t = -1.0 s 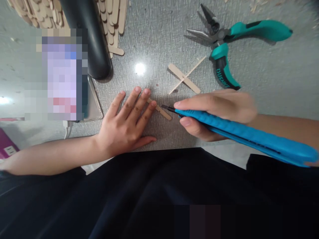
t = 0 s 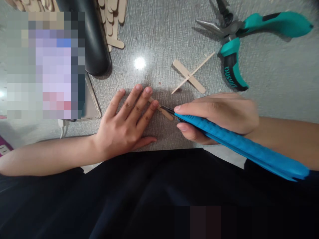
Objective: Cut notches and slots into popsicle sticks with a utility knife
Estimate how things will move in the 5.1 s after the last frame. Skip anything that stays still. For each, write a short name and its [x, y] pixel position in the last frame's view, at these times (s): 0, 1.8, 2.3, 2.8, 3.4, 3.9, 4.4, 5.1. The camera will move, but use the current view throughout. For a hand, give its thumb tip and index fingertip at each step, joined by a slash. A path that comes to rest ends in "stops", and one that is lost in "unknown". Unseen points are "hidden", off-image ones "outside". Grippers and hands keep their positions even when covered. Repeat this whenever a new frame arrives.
blue utility knife: hidden hidden hidden hidden [216, 152] [204, 145] [240, 149] [231, 141]

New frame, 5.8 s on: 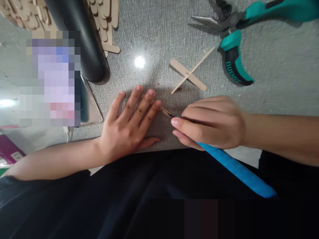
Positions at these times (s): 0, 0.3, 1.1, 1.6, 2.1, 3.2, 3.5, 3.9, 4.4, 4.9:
blue utility knife: [219, 156] [221, 155] [228, 156] [235, 154] [225, 161] [218, 146] [214, 146] [215, 146] [220, 149] [211, 151]
left hand: [160, 140]/[162, 101] [160, 140]/[164, 102] [159, 139]/[160, 100] [159, 139]/[163, 101] [158, 139]/[161, 110] [156, 138]/[160, 113] [158, 137]/[158, 114] [155, 137]/[162, 113] [158, 134]/[155, 112] [159, 134]/[156, 112]
right hand: [176, 126]/[171, 128] [174, 127]/[172, 128] [180, 138]/[176, 133] [180, 130]/[177, 129] [174, 143]/[170, 137] [172, 126]/[169, 127] [172, 126]/[169, 128] [173, 126]/[168, 128] [174, 129]/[171, 128] [171, 132]/[167, 133]

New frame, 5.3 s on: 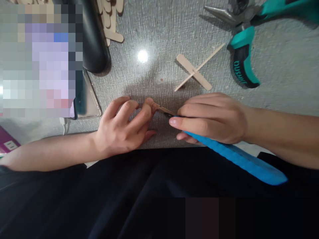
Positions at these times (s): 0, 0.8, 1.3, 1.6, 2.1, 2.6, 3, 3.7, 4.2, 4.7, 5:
blue utility knife: [219, 149] [215, 152] [213, 153] [215, 153] [216, 153] [226, 153] [221, 155] [215, 153] [218, 153] [231, 157] [216, 155]
left hand: [158, 129]/[155, 106] [156, 128]/[156, 108] [157, 129]/[155, 109] [157, 130]/[158, 109] [158, 130]/[156, 107] [158, 131]/[156, 109] [158, 131]/[156, 109] [157, 133]/[161, 111] [158, 133]/[157, 108] [159, 133]/[158, 108] [150, 121]/[159, 112]

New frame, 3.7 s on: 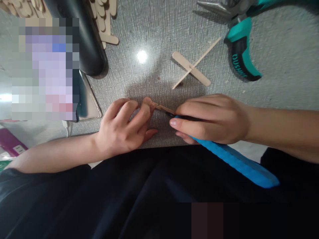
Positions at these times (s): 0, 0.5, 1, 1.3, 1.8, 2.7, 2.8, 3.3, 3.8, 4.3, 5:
blue utility knife: [217, 150] [220, 150] [233, 153] [218, 152] [209, 153] [242, 133] [235, 125] [241, 133] [268, 133] [262, 126] [261, 127]
wooden popsicle stick: [161, 108] [161, 108] [161, 108] [161, 108] [159, 116] [181, 111] [177, 105] [165, 97] [169, 106] stops
left hand: [158, 132]/[160, 109] [159, 131]/[156, 107] [159, 132]/[157, 107] [150, 121]/[158, 111] [153, 112]/[148, 110] [155, 90]/[155, 73] [158, 106]/[149, 90] [154, 126]/[159, 109] [154, 130]/[164, 119] stops
right hand: [179, 125]/[171, 126] [178, 126]/[169, 126] [177, 124]/[167, 128] [173, 130]/[168, 128] [173, 137]/[167, 131] [197, 124]/[181, 109] [195, 116]/[182, 102] [183, 128]/[176, 117] [191, 127]/[187, 119] [189, 124]/[186, 120] [189, 122]/[182, 122]

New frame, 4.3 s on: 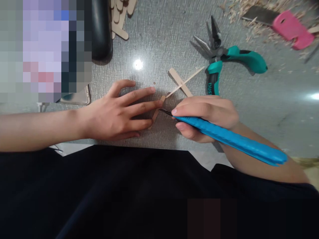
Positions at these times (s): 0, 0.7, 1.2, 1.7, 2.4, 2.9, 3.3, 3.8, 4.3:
blue utility knife: [220, 134] [220, 135] [220, 135] [221, 132] [221, 131] [221, 136] [202, 139] [219, 123] [154, 104]
wooden popsicle stick: [158, 111] [158, 111] [157, 111] [157, 112] [157, 112] [156, 112] [158, 107] [150, 103] [158, 166]
left hand: [139, 128]/[150, 122] [139, 130]/[150, 121] [140, 128]/[152, 122] [140, 129]/[151, 122] [141, 129]/[151, 121] [141, 129]/[150, 121] [149, 128]/[145, 119] [139, 109]/[138, 107] [151, 165]/[153, 157]
right hand: [171, 127]/[171, 122] [171, 126]/[166, 123] [170, 128]/[165, 125] [173, 128]/[166, 122] [173, 129]/[165, 122] [171, 126]/[165, 124] [169, 128]/[161, 124] [187, 119]/[169, 92] [155, 91]/[137, 79]

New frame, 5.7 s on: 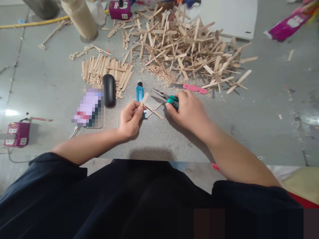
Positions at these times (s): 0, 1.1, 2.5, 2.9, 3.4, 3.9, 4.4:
teal needle-nose pliers: [172, 101] [164, 110] [163, 112] [162, 112] [162, 114] [163, 114] [165, 112]
right hand: [168, 105]/[172, 101] [158, 115]/[159, 112] [158, 117]/[158, 114] [159, 118]/[159, 114] [158, 121]/[160, 116] [159, 122]/[160, 115] [161, 119]/[162, 113]

